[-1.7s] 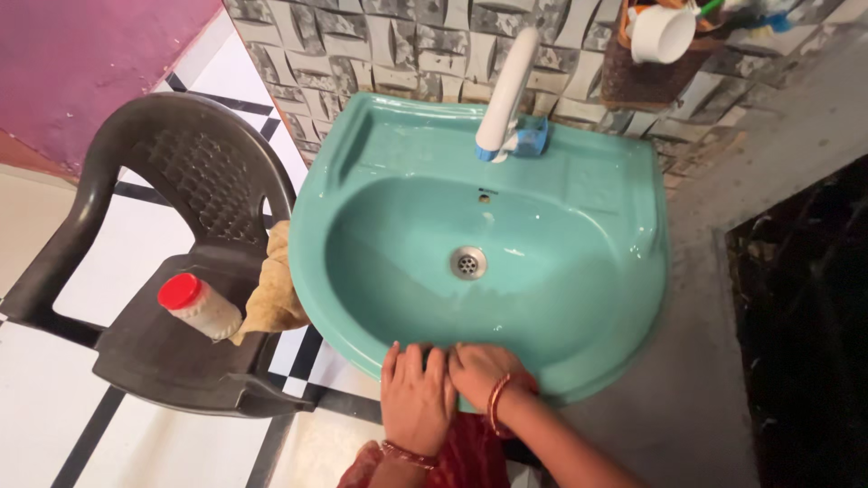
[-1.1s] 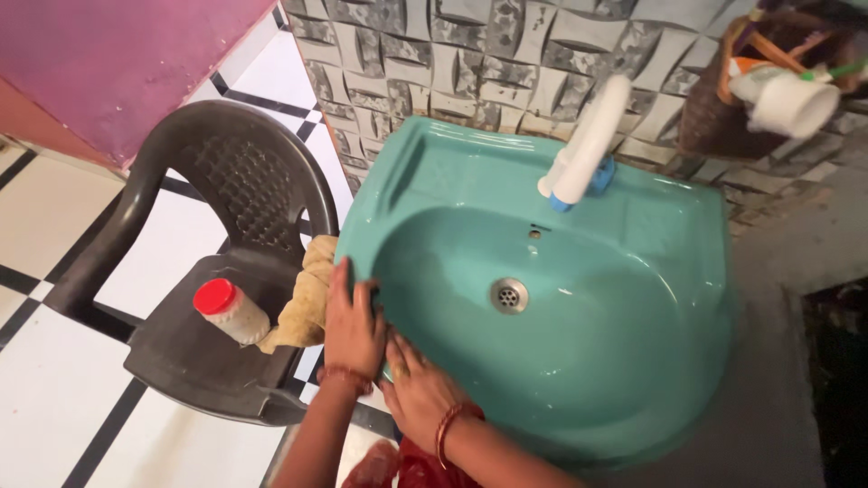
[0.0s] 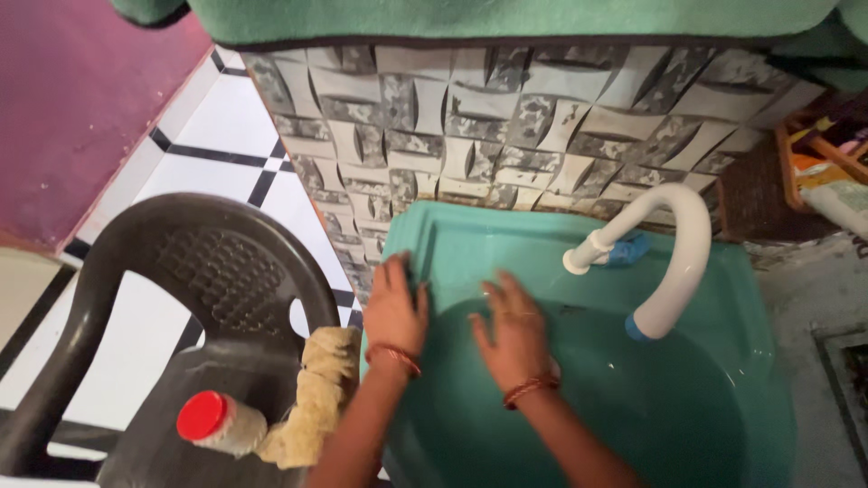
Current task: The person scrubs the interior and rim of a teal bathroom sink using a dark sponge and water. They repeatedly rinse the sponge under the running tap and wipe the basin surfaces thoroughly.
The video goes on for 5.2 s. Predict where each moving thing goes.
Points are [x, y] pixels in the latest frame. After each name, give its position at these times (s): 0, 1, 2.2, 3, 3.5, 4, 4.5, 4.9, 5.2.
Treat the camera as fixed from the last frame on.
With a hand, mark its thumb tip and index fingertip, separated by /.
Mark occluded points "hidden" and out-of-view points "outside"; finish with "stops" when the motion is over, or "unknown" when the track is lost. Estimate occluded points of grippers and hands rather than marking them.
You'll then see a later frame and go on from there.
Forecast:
dark green scrub sponge: [410, 279] [561, 353] [582, 356] [561, 324] [548, 305] [574, 350] [554, 322] hidden hidden
blue tap handle: [627, 249] [608, 262] [637, 275] [637, 275] [637, 275] [633, 278] [635, 277] [624, 272] [617, 267]
left hand: [420, 287]/[402, 259] [558, 329]/[566, 327] [575, 313]/[574, 310] [811, 283]/[817, 282] [544, 268]/[548, 275] [566, 315]/[576, 315] [568, 324]/[549, 296] [531, 275]/[507, 245] [511, 278]/[492, 241]
right hand: [475, 315]/[486, 282] [645, 253]/[663, 232] [592, 324]/[571, 316] [660, 292]/[621, 282] [621, 297]/[601, 303] [629, 262]/[595, 285] [634, 247]/[615, 265] [561, 347]/[580, 280] [602, 333]/[589, 283]

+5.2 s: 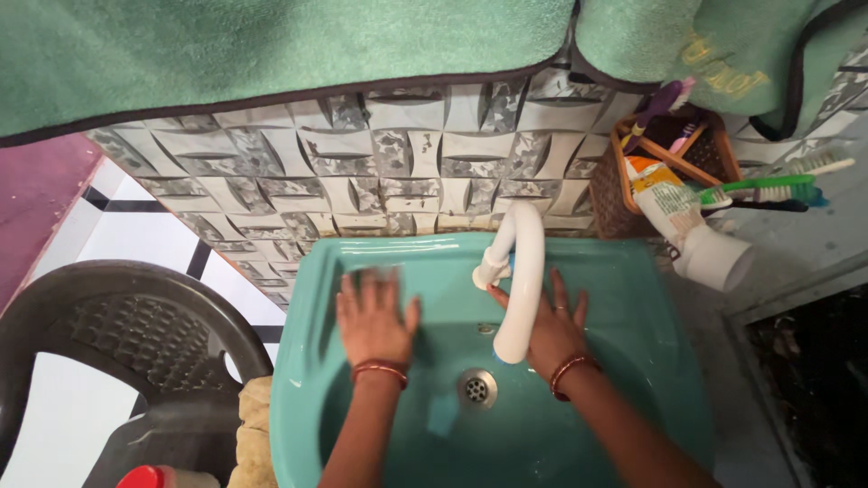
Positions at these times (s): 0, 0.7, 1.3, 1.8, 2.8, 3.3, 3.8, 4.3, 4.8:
dark green scrub sponge: hidden hidden hidden hidden [628, 300] [627, 316] [634, 328] [631, 332] [653, 254]
left hand: [414, 299]/[391, 266] [407, 308]/[367, 285] [551, 329]/[541, 289] [576, 297]/[569, 279] [629, 318]/[639, 305] [627, 332]/[637, 330] [629, 338]/[643, 332] [645, 340]/[643, 323] [645, 262]/[657, 246]
right hand: [513, 334]/[491, 289] [522, 332]/[522, 290] [584, 333]/[582, 291] [640, 327]/[645, 280] [647, 316]/[646, 279] [655, 318]/[653, 277] [658, 319]/[654, 279] [666, 318]/[657, 281] [670, 302]/[682, 266]

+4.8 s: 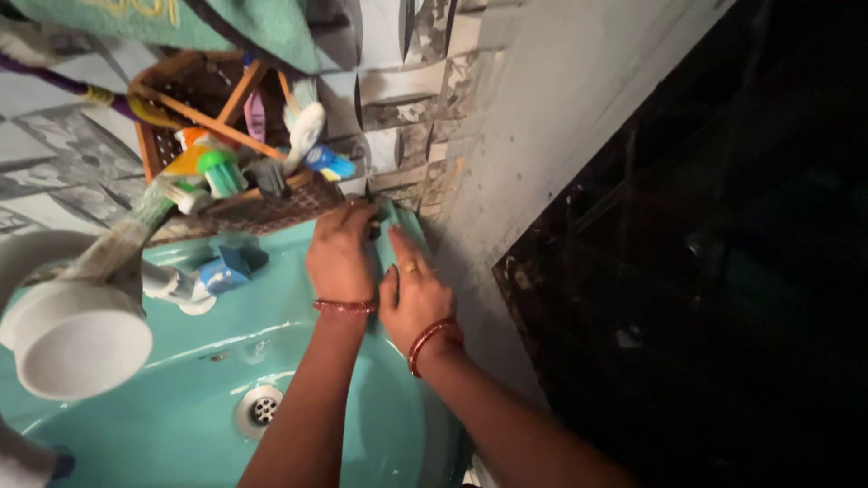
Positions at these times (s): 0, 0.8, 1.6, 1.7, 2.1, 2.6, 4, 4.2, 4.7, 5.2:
dark green scrub sponge: [370, 218] [290, 255] [292, 288] [315, 280] [378, 332] outside outside outside outside outside
left hand: [363, 230]/[372, 208] [288, 268]/[295, 251] [282, 295]/[296, 278] [303, 290]/[315, 274] [394, 344]/[386, 333] outside outside outside outside outside
right hand: [390, 271]/[394, 226] [387, 271]/[383, 229] [390, 275]/[384, 233] [394, 275]/[384, 237] [393, 271]/[379, 238] [396, 389]/[384, 332] outside outside outside outside

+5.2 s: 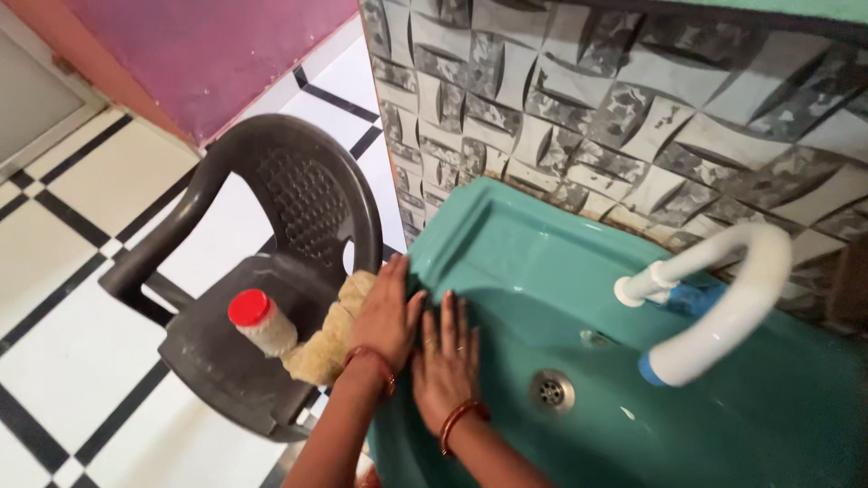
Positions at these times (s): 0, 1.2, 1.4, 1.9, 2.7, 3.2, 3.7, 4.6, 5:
dark green scrub sponge: [411, 283] hidden hidden hidden hidden [544, 338] outside hidden hidden
left hand: [420, 295]/[403, 258] [502, 274]/[490, 221] [525, 283]/[513, 230] [526, 276]/[510, 232] [584, 329]/[592, 288] [548, 342]/[542, 330] outside [499, 442]/[498, 432] [489, 433]/[489, 418]
right hand: [418, 351]/[431, 307] [523, 303]/[535, 247] [557, 328]/[565, 280] [610, 373]/[587, 317] [656, 416]/[659, 358] [695, 456]/[666, 371] [695, 449]/[668, 372] [566, 447]/[589, 393] [522, 453]/[555, 411]

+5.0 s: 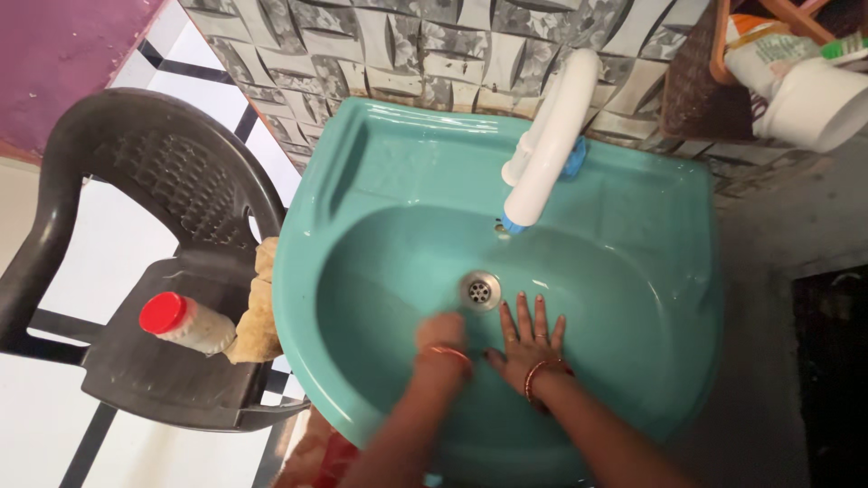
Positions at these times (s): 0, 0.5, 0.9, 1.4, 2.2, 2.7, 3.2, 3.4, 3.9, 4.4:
dark green scrub sponge: hidden hidden hidden hidden hidden [467, 289] [457, 333] [537, 297] [506, 309] [480, 323]
left hand: [459, 347]/[455, 334] [424, 369]/[423, 354] [385, 385]/[374, 362] [412, 372]/[406, 357] [444, 308]/[445, 307] [461, 305]/[460, 307] [449, 305]/[452, 288] [436, 319]/[440, 298] [432, 329]/[445, 307] [432, 334]/[443, 307]
right hand: [489, 350]/[506, 302] [500, 348]/[514, 302] [507, 359]/[518, 311] [503, 358]/[517, 314] [451, 363]/[463, 325] [454, 360]/[490, 310] [469, 331]/[469, 325] [540, 301]/[540, 294] [510, 309]/[511, 314] [484, 330]/[491, 317]

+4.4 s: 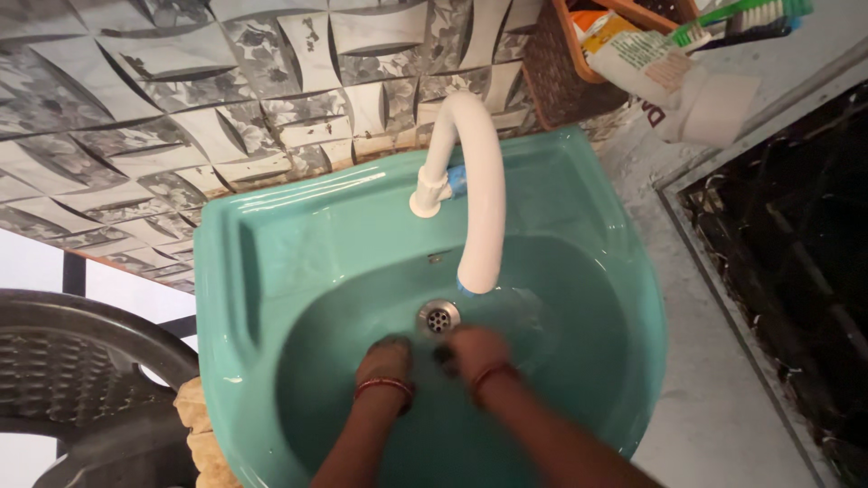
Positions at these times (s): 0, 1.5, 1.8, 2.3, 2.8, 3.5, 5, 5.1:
dark green scrub sponge: [445, 355] [422, 366] [512, 307] [489, 314] [443, 313] [438, 328] [448, 322] [449, 325]
left hand: [404, 389]/[402, 356] [409, 374]/[403, 354] [396, 353]/[399, 352] [394, 354]/[397, 355] [396, 356]/[400, 354] [424, 327]/[430, 320] [437, 335]/[446, 313] [446, 333]/[450, 325]
right hand: [451, 360]/[451, 344] [432, 358]/[423, 340] [508, 315]/[517, 305] [484, 326]/[490, 316] [452, 299]/[457, 308] [450, 370]/[452, 311] [447, 382]/[457, 308] [448, 382]/[457, 309]

